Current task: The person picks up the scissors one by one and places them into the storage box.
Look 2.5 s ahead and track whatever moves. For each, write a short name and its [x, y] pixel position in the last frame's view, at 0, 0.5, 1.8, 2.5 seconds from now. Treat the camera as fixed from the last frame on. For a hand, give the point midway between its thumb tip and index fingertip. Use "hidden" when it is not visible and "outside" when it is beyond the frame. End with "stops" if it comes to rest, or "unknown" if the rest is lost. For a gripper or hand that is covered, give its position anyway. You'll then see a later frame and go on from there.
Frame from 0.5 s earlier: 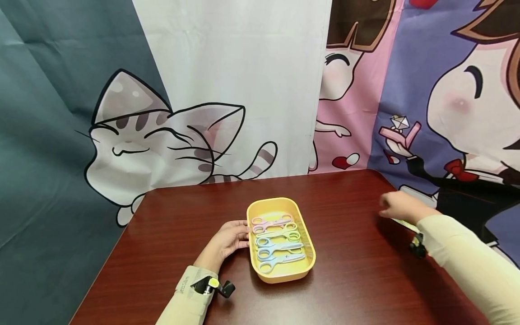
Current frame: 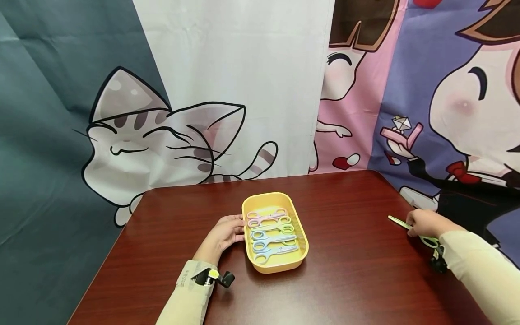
yellow-green scissors: [417, 232] [388, 219] [275, 242] [275, 241]
right hand: [413, 231] [385, 218] [277, 242] [275, 243]

